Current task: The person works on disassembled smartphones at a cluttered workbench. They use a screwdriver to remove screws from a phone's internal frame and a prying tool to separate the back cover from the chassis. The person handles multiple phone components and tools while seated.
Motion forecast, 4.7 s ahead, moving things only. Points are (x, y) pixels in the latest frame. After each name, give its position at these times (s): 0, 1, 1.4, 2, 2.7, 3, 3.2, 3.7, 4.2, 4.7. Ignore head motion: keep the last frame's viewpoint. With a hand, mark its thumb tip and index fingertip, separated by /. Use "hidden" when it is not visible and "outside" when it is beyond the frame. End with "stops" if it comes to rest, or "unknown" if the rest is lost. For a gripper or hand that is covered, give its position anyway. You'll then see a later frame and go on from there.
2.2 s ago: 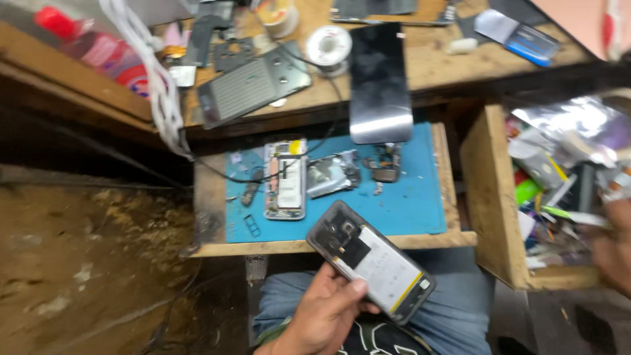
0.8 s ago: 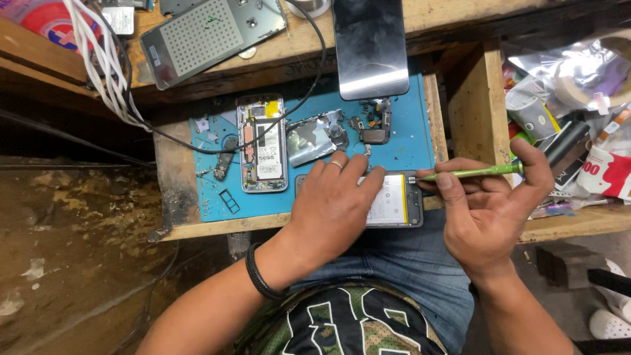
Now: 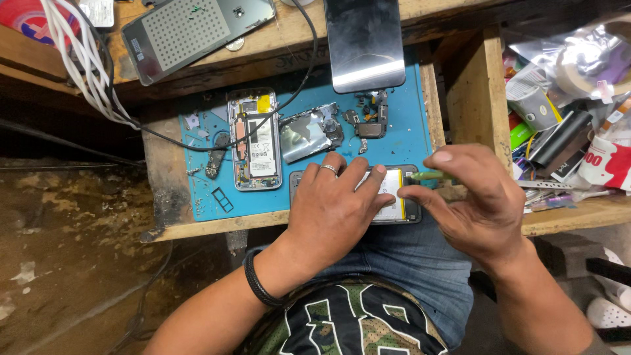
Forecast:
green precision screwdriver: (432, 176) (432, 173) (426, 179) (496, 170) (458, 192) (465, 196) (464, 203) (472, 194) (460, 192) (446, 181)
left hand: (387, 202)/(381, 169) (399, 193)/(397, 185) (403, 191)/(397, 188) (397, 194)/(402, 186) (405, 188)/(405, 176) (405, 192)/(399, 179) (387, 187)/(375, 180) (201, 32)/(189, 15) (335, 184)/(333, 162) (393, 235)/(394, 190)
right hand: (420, 184)/(446, 151) (425, 182)/(433, 150) (422, 184)/(444, 149) (463, 173)/(521, 144) (437, 198)/(472, 168) (443, 198)/(492, 178) (441, 203)/(490, 185) (449, 196)/(504, 168) (436, 195)/(478, 170) (427, 184)/(445, 143)

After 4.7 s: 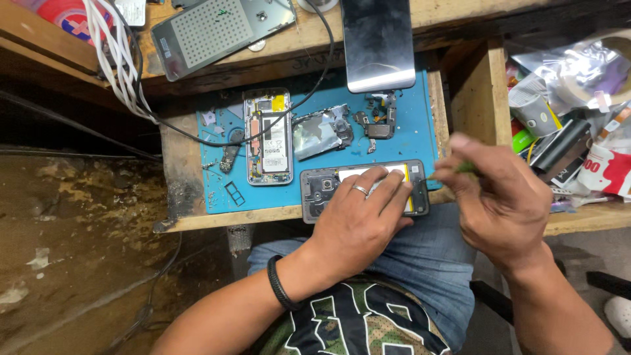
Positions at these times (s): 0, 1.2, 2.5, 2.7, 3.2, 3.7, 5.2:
green precision screwdriver: (457, 170) (475, 163) (460, 176) (469, 183) (465, 176) (483, 179) (474, 194)
left hand: (403, 225)/(405, 181) (421, 184)/(421, 171) (405, 180)/(410, 177) (406, 181)/(409, 178) (403, 186)/(415, 177) (411, 191)/(416, 181) (403, 196)/(403, 185)
right hand: (438, 174)/(458, 133) (460, 171)/(505, 129) (443, 180)/(469, 143) (446, 182)/(468, 144) (455, 185)/(486, 140) (468, 181)/(514, 152) (460, 197)/(503, 169)

